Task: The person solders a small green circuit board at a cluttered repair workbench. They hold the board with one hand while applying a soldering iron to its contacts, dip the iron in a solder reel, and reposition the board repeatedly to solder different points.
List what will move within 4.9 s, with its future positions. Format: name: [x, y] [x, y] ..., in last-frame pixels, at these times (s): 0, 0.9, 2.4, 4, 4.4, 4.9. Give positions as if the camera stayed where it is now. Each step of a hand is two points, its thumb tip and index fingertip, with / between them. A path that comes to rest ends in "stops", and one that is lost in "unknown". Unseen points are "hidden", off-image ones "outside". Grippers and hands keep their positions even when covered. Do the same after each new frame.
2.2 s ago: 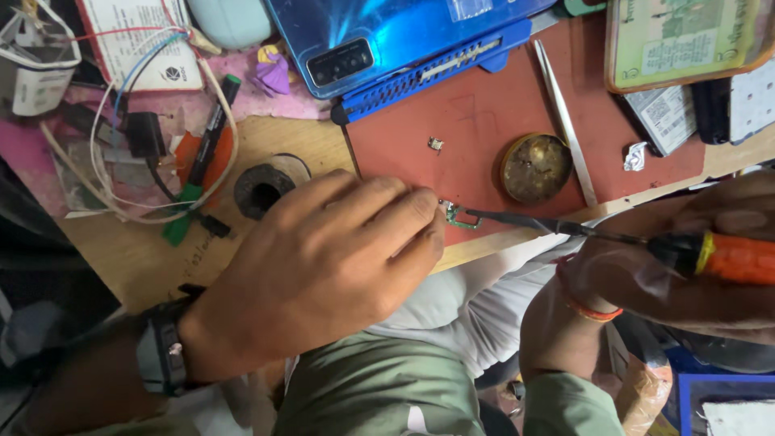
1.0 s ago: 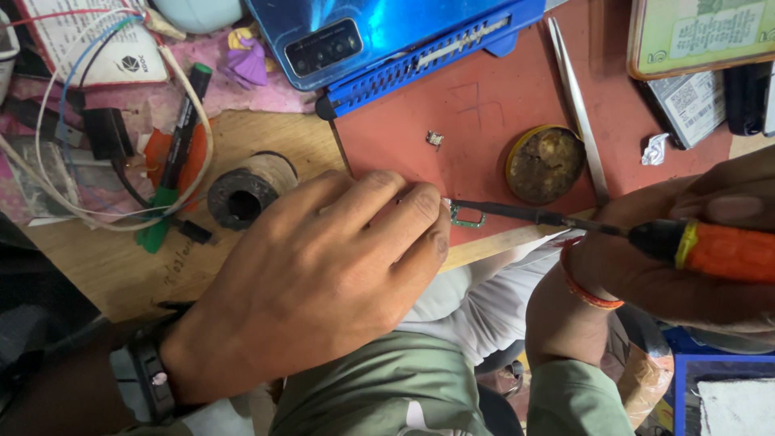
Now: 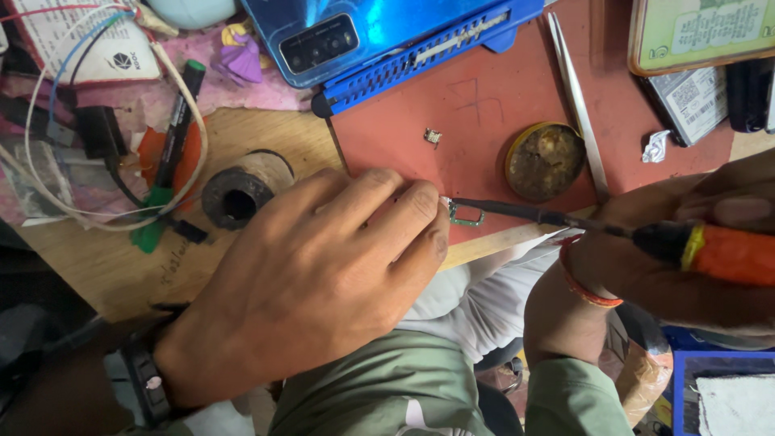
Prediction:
small green circuit board: [455, 212] [455, 212] [457, 212] [443, 199] [446, 189] [440, 193]
orange-handled soldering iron: [659, 241] [652, 248] [689, 255] [721, 244] [725, 235] [732, 227]
left hand: [415, 257]/[425, 218] [416, 255]/[426, 216] [417, 260]/[428, 220] [438, 246]/[452, 204] [407, 255]/[443, 195] [422, 253]/[441, 183]
right hand: [766, 282]/[715, 239] outside/[723, 242] [770, 310]/[726, 254] outside/[750, 262] [768, 275]/[741, 260] [762, 266]/[737, 256]

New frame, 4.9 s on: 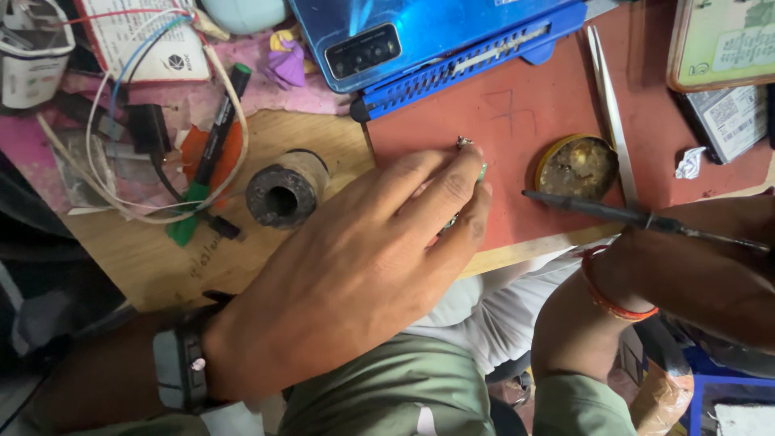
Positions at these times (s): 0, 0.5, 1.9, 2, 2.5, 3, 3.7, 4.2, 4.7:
small green circuit board: [466, 200] [471, 214] [461, 222] stops
orange-handled soldering iron: [760, 248] [762, 272] [704, 360] [698, 367] [703, 362] [728, 267] [609, 189] [595, 189] [592, 189]
left hand: [446, 258]/[468, 190] [453, 254]/[438, 225] [440, 302]/[433, 250] [440, 298]/[432, 252] [441, 309]/[439, 253] [465, 362]/[449, 320] [473, 396]/[429, 369] stops
right hand: outside/[765, 278] outside/[754, 293] [767, 388]/[752, 357] [758, 398]/[748, 365] outside/[759, 390] outside/[747, 300] [774, 232]/[667, 191] [745, 228]/[653, 189] [752, 227]/[672, 201]

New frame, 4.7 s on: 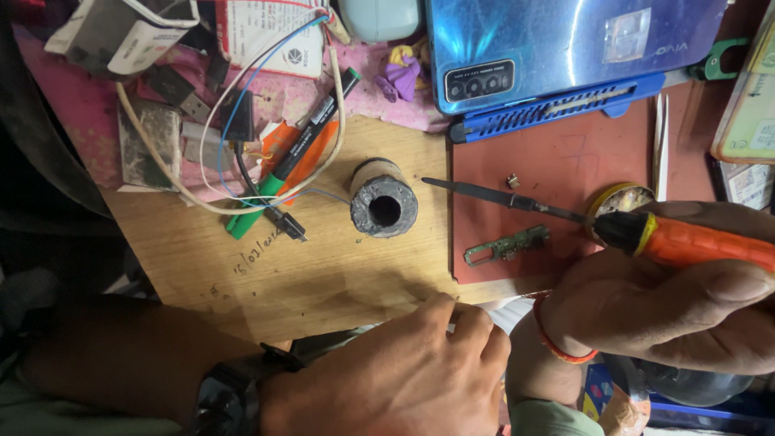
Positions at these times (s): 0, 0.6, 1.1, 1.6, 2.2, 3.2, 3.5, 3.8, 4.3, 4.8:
orange-handled soldering iron: [619, 230] [755, 309] [692, 348] [664, 350] [657, 369] [665, 369] [670, 366] [662, 372] [711, 396] [750, 412]
left hand: [489, 415]/[442, 381] [480, 387]/[462, 333] [469, 335]/[478, 268] [465, 325]/[458, 274] [470, 330]/[457, 275] [467, 326]/[464, 271] [468, 326]/[462, 272] [465, 324]/[464, 268] [471, 324]/[477, 265] [472, 313]/[476, 272]
right hand: [766, 281]/[685, 250] outside [713, 338]/outside [724, 348]/outside [739, 364]/outside [733, 371]/[764, 371] [749, 383]/[754, 367] [744, 399]/[727, 373] [696, 337]/[639, 396] outside/[774, 336]

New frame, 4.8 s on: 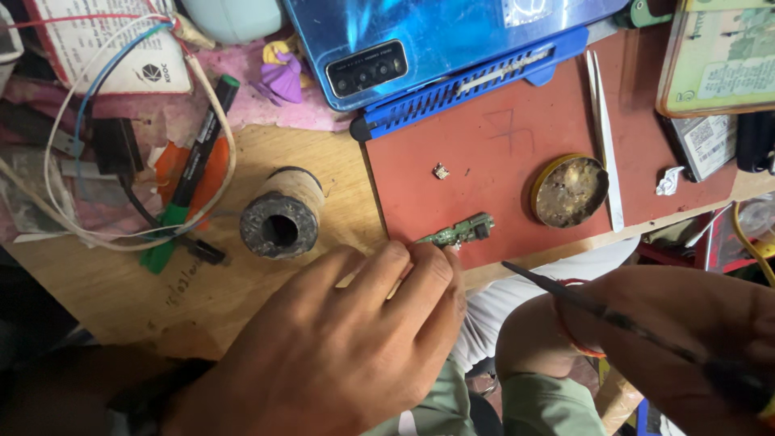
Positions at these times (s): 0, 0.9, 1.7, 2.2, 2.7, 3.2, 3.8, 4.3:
small green circuit board: [451, 235] [462, 235] [448, 230] [448, 236] [441, 226] [467, 207] [460, 213] [463, 197]
orange-handled soldering iron: [733, 380] [731, 375] [722, 366] [726, 371] [740, 336] [754, 300] [733, 297] [632, 322]
left hand: [426, 310]/[428, 266] [446, 274]/[452, 238] [437, 274]/[447, 238] [439, 275]/[462, 221] [468, 263]/[481, 204] [507, 266]/[505, 174] [433, 233]/[499, 175] [437, 236]/[457, 187]
right hand: outside/[757, 296] [723, 362]/[740, 327] [715, 345]/[746, 338] [728, 350]/[763, 354] unknown

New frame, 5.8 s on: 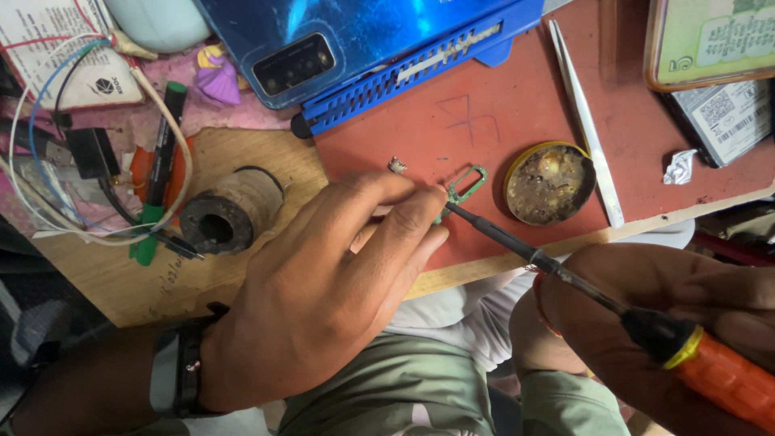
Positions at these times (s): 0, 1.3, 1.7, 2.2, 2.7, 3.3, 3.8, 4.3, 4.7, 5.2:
orange-handled soldering iron: [651, 332] [674, 346] [655, 344] [648, 347] [637, 346] [686, 350] [664, 342] [655, 342] [663, 348] [659, 348]
right hand: [762, 406]/[692, 357] [764, 398]/[717, 367] [730, 360]/[692, 353] [717, 350]/[687, 355] [699, 346]/[684, 337] [742, 402]/[714, 364] [749, 409]/[709, 352] [757, 386]/[705, 335] [758, 406]/[718, 349] [774, 412]/[752, 355]

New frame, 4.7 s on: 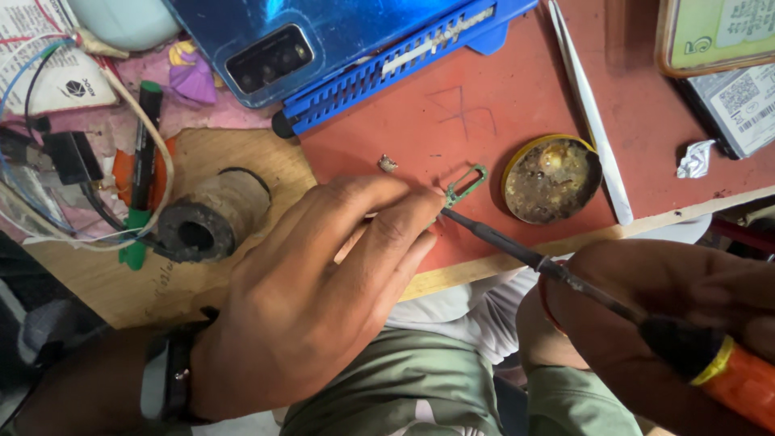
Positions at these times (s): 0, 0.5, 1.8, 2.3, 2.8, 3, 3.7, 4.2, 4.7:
small green circuit board: [448, 197] [448, 197] [445, 203] [443, 203] [396, 256] [399, 252] [405, 242] [403, 242] [407, 228]
orange-handled soldering iron: [676, 343] [671, 343] hidden hidden [709, 297] [627, 264] [588, 227] [588, 231] [730, 277]
left hand: [432, 238]/[434, 194] [433, 236]/[433, 191] [429, 238]/[429, 184] [430, 238]/[428, 183] [384, 277]/[385, 246] [385, 289]/[379, 266] [404, 273]/[387, 252] [402, 272]/[386, 252] [399, 260]/[388, 242]
right hand: outside/[735, 344] outside/[771, 350] unknown

